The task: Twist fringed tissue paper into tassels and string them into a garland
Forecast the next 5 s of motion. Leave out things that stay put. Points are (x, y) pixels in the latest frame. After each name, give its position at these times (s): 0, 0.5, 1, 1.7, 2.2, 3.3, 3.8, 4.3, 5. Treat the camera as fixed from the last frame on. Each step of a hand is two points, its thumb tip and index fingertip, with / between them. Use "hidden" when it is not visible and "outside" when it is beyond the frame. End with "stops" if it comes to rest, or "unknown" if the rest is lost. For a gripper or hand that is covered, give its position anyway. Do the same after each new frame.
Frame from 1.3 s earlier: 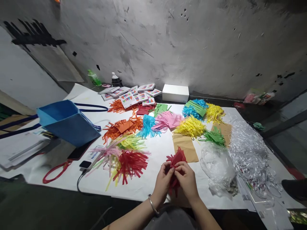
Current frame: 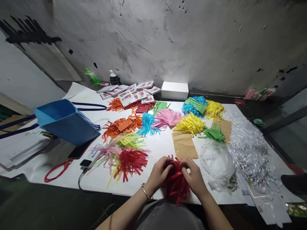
stack of red fringed tissue paper: (177, 180) (175, 177) (176, 178) (173, 179) (176, 180) (150, 152) (150, 113) (159, 121) (159, 121)
red fringed tissue sheet (tassel): hidden hidden hidden hidden hidden (196, 162) (191, 151) (178, 153) (171, 162)
left hand: (171, 166)/(174, 163) (171, 166)/(174, 162) (171, 167)/(175, 162) (171, 167)/(174, 170) (171, 172)/(171, 174) (136, 138)/(133, 140) (148, 115)/(149, 115) (179, 152)/(183, 150) (169, 154)/(172, 161)
right hand: (182, 167)/(178, 167) (179, 165)/(177, 168) (179, 163)/(177, 168) (177, 166)/(174, 162) (176, 166)/(175, 169) (212, 165)/(210, 167) (192, 147)/(191, 142) (183, 157)/(179, 152) (186, 168)/(177, 159)

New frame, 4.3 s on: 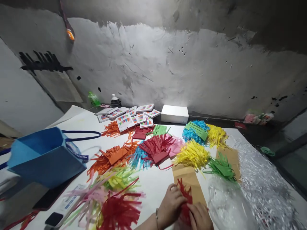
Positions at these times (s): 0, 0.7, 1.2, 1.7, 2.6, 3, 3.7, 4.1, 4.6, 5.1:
red fringed tissue sheet (tassel): (185, 206) (176, 226) (173, 229) outside (164, 228) (164, 227) (164, 228) (165, 228) (165, 229) outside
left hand: (186, 205)/(190, 201) (174, 213)/(178, 223) outside outside outside outside outside (160, 225)/(162, 228) (160, 216)/(158, 221) (160, 217)/(158, 221)
right hand: (191, 211)/(185, 204) outside/(183, 219) outside/(184, 227) outside outside outside outside (173, 226)/(173, 229) outside/(174, 210) (172, 225)/(168, 208)

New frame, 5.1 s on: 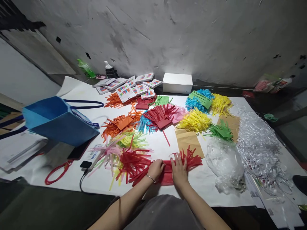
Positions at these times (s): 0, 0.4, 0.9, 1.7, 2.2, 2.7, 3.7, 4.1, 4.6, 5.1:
red fringed tissue sheet (tassel): (167, 172) (170, 173) (170, 173) (158, 165) (150, 164) (80, 170) (177, 181) (193, 172) (175, 175) (176, 173)
red fringed tissue sheet: hidden hidden hidden hidden hidden (159, 143) (154, 131) stops
left hand: (165, 164)/(163, 166) (164, 164)/(163, 167) (162, 162)/(163, 165) (135, 147)/(137, 150) (148, 153)/(149, 154) (61, 177)/(67, 172) (177, 164)/(181, 172) (183, 176)/(186, 172) (172, 181)/(176, 178) (172, 177)/(173, 177)
right hand: (174, 168)/(171, 158) (187, 172)/(190, 161) (188, 177)/(192, 166) (190, 176)/(193, 166) (161, 183)/(155, 173) (166, 149)/(164, 145) (192, 178)/(184, 169) (204, 179)/(199, 171) (181, 182)/(176, 176) (188, 174)/(190, 165)

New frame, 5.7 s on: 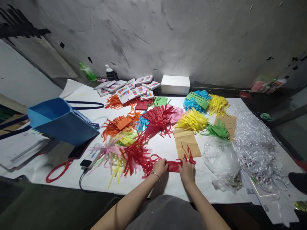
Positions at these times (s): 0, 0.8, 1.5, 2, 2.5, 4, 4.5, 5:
red fringed tissue sheet (tassel): (173, 166) (171, 168) (170, 167) (170, 169) (170, 169) (171, 169) (173, 170) (197, 170)
left hand: (166, 164)/(166, 166) (167, 169)/(167, 171) (168, 169)/(168, 167) (164, 169)/(164, 170) (166, 170)/(166, 170) (168, 170)/(169, 173) (177, 169)/(174, 173) (202, 167)/(197, 169)
right hand: (181, 164)/(180, 161) (177, 169)/(176, 170) (172, 169)/(172, 170) (178, 168)/(177, 169) (173, 170)/(172, 172) (174, 171)/(172, 170) (178, 167)/(176, 169) (200, 169)/(199, 161)

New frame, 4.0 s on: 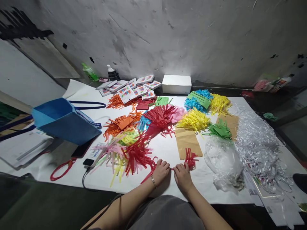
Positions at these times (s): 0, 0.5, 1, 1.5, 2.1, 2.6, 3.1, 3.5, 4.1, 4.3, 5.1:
red fringed tissue sheet (tassel): (172, 169) (174, 170) (198, 170) (216, 181) (221, 178) (191, 182) (179, 175) (178, 175) (179, 179) (180, 176) (179, 183)
left hand: (169, 169)/(170, 173) (178, 169)/(175, 173) (203, 167)/(198, 169) (218, 156)/(220, 158) (221, 163)/(217, 162) (185, 167)/(184, 170) (175, 169)/(174, 174) unknown
right hand: (175, 170)/(173, 170) (179, 167)/(177, 169) (201, 169)/(200, 161) (224, 177)/(217, 179) (230, 172)/(221, 173) (196, 177)/(189, 177) (180, 179)/(177, 180) (178, 178)/(176, 182) (182, 176)/(180, 182) (183, 177)/(180, 181) (183, 177)/(181, 185)

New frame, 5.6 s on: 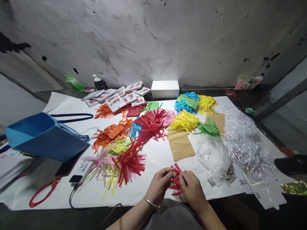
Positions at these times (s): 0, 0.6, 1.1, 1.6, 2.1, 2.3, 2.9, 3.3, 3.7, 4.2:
red fringed tissue sheet (tassel): (176, 180) (175, 178) (174, 182) (173, 185) (175, 184) (175, 183) (174, 188) (174, 188) (173, 185) (159, 195)
left hand: (174, 173)/(175, 170) (173, 170)/(172, 178) (173, 173)/(172, 180) (175, 174)/(172, 182) (174, 172)/(172, 180) (174, 172)/(172, 180) (174, 171)/(174, 178) (174, 173)/(174, 177) (171, 178)/(174, 180) (158, 180)/(159, 182)
right hand: (181, 176)/(177, 179) (177, 177)/(174, 180) (176, 177)/(175, 183) (177, 179)/(176, 185) (177, 178)/(175, 175) (177, 178)/(175, 182) (176, 175)/(175, 180) (177, 175)/(175, 179) (176, 180)/(172, 179) (161, 182)/(161, 186)

